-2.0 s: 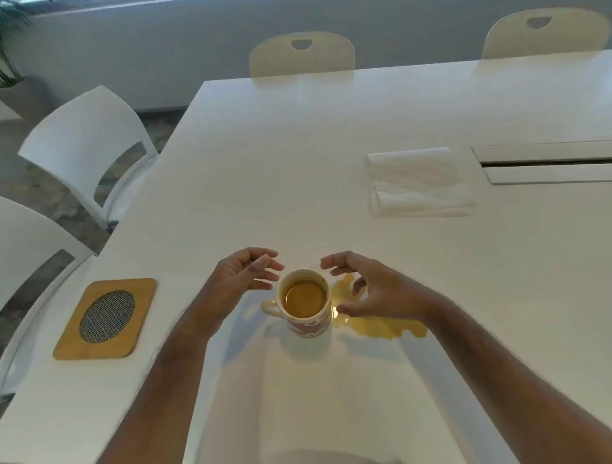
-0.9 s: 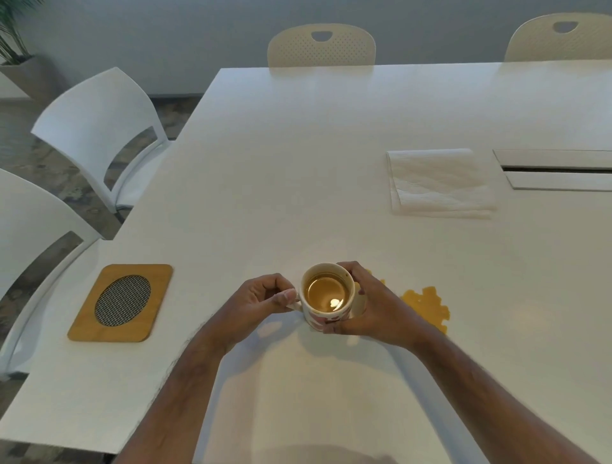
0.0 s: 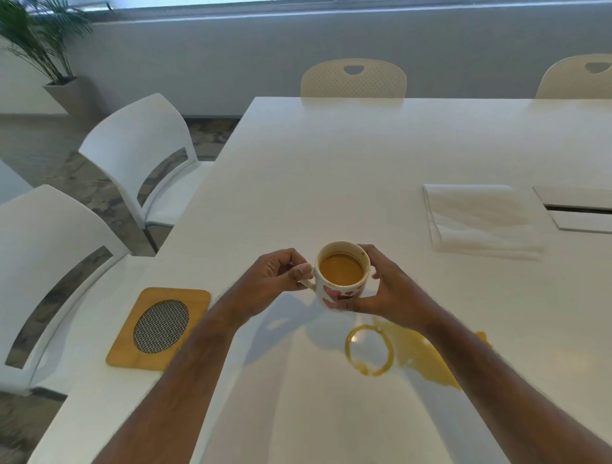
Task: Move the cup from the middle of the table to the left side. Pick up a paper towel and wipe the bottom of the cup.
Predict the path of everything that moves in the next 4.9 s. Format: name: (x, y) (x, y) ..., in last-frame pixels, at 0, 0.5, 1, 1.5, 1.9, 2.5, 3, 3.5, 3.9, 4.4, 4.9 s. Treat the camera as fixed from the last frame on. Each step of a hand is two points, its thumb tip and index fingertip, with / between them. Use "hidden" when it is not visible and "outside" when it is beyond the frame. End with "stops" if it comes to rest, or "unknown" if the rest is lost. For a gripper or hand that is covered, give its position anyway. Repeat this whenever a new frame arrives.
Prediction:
white mug with red hearts: (341, 274) (307, 232) (280, 200) (265, 180) (263, 178) (262, 183) stops
left hand: (308, 265)/(309, 274) (276, 221)/(278, 231) (250, 191)/(254, 199) (238, 171)/(242, 178) (238, 168)/(241, 175) (237, 174)/(240, 180) (236, 178)/(239, 185) (237, 178)/(234, 171) (248, 193)/(235, 172) (298, 228)/(275, 198) (343, 256)/(326, 230)
right hand: (335, 302)/(343, 249) (301, 255)/(309, 210) (274, 219)/(282, 182) (261, 196)/(267, 166) (258, 191)/(264, 163) (258, 197)/(263, 169) (257, 200)/(262, 173) (259, 204)/(271, 172) (271, 213)/(292, 186) (313, 232)/(330, 198) (393, 262)/(398, 230)

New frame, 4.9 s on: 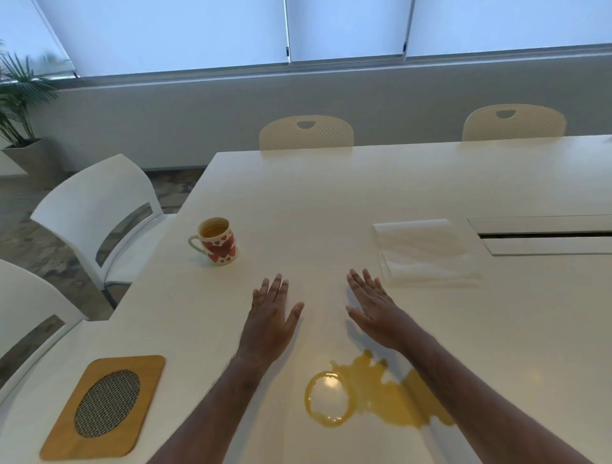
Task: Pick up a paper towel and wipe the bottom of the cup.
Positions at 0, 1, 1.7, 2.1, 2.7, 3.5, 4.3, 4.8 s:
white paper towel: (425, 252) (425, 252) (422, 249) (421, 249) (421, 249) (412, 253) (389, 239) (337, 279)
left hand: (300, 303)/(283, 278) (306, 317)/(289, 295) (343, 304)/(334, 284) (399, 300)/(388, 276) (397, 299)/(387, 277) (399, 302)/(387, 277) (347, 245)/(335, 241) (287, 268)/(291, 272)
right hand: (348, 304)/(350, 272) (398, 283)/(398, 269) (401, 279)/(402, 275) (399, 278)/(400, 274) (400, 279)/(401, 269) (431, 227)/(433, 228) (435, 190)/(431, 196) (376, 253)/(370, 255)

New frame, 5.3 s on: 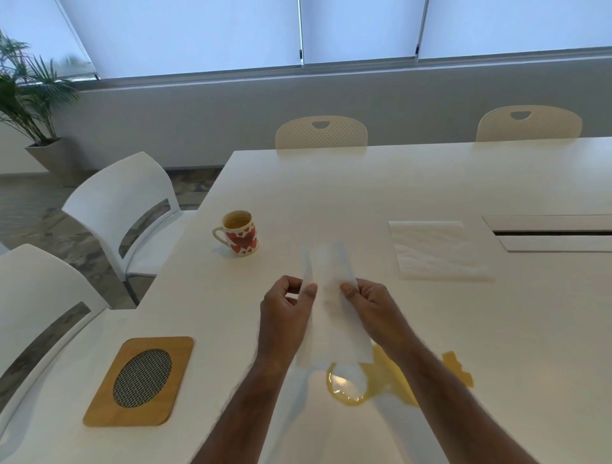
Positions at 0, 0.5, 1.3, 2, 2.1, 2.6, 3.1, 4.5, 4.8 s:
white paper towel: (331, 301) (328, 302) (323, 301) (330, 315) (329, 312) (312, 305) (281, 294) (255, 217) (254, 218)
left hand: (310, 282)/(308, 290) (325, 281)/(325, 283) (295, 285)/(301, 281) (289, 295)/(302, 290) (288, 291)/(301, 287) (297, 294)/(283, 279) (272, 284)/(255, 266) (217, 227)/(221, 229) (217, 227)/(220, 229)
right hand: (346, 282)/(333, 294) (333, 280)/(312, 288) (331, 295)/(319, 288) (341, 306)/(332, 301) (344, 305)/(335, 301) (338, 283)/(331, 271) (281, 283)/(274, 279) (251, 204)/(239, 217) (248, 205)/(238, 223)

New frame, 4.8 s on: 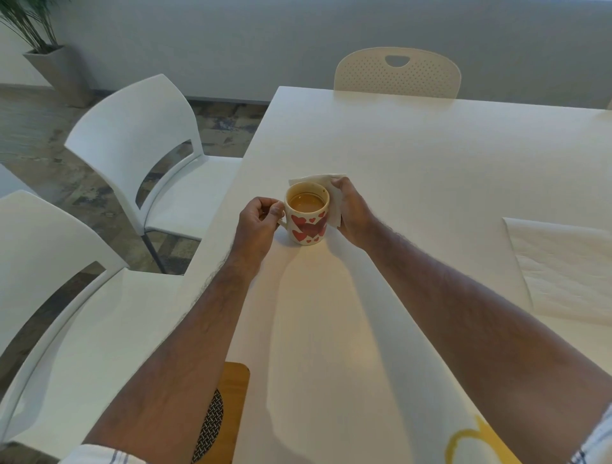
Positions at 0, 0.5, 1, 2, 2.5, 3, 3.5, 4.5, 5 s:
white paper towel: (331, 196) (333, 198) (331, 213) (361, 206) (334, 212) (346, 206) (305, 209) (296, 227) (311, 246)
right hand: (326, 177)/(305, 200) (340, 206)/(313, 205) (325, 231)/(329, 205) (373, 218)/(363, 199) (333, 229)/(325, 211) (361, 219)/(358, 201) (308, 224)/(302, 214) (308, 241)/(296, 232) (325, 253)/(310, 244)

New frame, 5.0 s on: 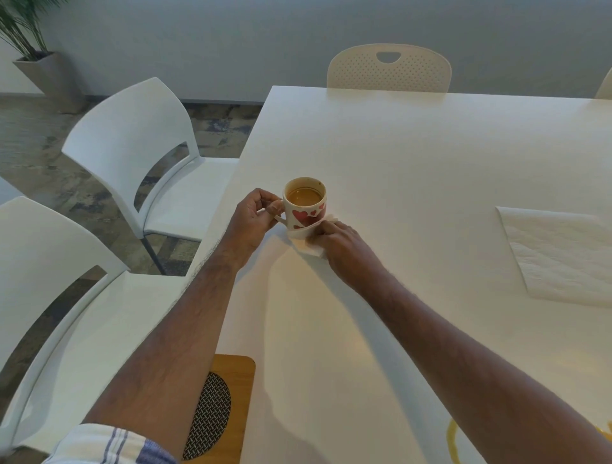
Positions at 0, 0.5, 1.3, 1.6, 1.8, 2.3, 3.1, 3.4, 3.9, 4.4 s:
white mug with red hearts: (305, 206) (305, 208) (304, 208) (305, 208) (305, 209) (310, 195) (312, 191) (308, 186) (293, 173) (293, 170)
white paper towel: (310, 241) (337, 223) (305, 252) (350, 237) (357, 236) (331, 235) (340, 218) (345, 218) (360, 192) (307, 215)
left hand: (279, 200)/(279, 202) (278, 201)/(279, 202) (276, 201)/(280, 205) (276, 201)/(286, 210) (277, 201)/(285, 211) (279, 189)/(286, 195) (279, 184)/(287, 194) (275, 181)/(282, 190) (258, 167)/(265, 174) (259, 164)/(267, 168)
right hand: (324, 247)/(309, 239) (354, 229)/(343, 218) (307, 260)/(311, 271) (350, 223)/(346, 228) (362, 223)/(357, 223) (343, 230)/(333, 225) (359, 212)/(335, 205) (365, 218)/(342, 212) (367, 190)/(360, 185) (311, 222)/(297, 209)

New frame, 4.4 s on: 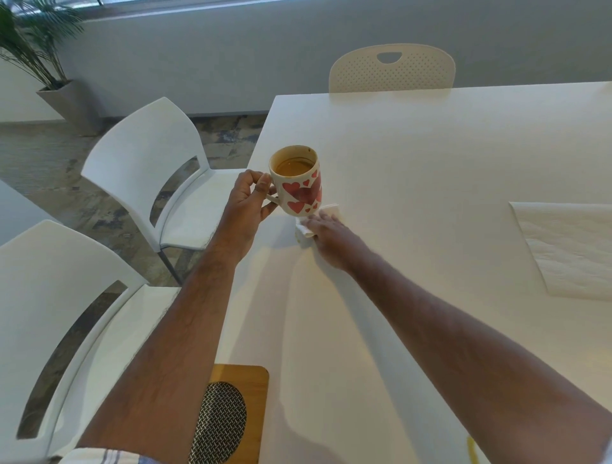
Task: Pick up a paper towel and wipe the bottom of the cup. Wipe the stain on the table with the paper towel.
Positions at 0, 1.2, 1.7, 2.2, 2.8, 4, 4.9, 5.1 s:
white mug with red hearts: (296, 180) (304, 203) (305, 208) stops
white paper towel: (315, 222) (335, 237) (291, 255) (295, 266) (376, 270) outside outside outside
left hand: (264, 176)/(271, 179) (275, 201)/(281, 201) (277, 205)/(281, 205) (276, 207)/(282, 208) (269, 208)/(260, 207) (403, 369)/(391, 333) (400, 385)/(385, 343) (400, 385)/(385, 345)
right hand: (319, 229)/(304, 216) (334, 248)/(328, 239) (299, 268)/(292, 253) (297, 272)/(284, 261) (383, 293)/(367, 283) outside outside outside

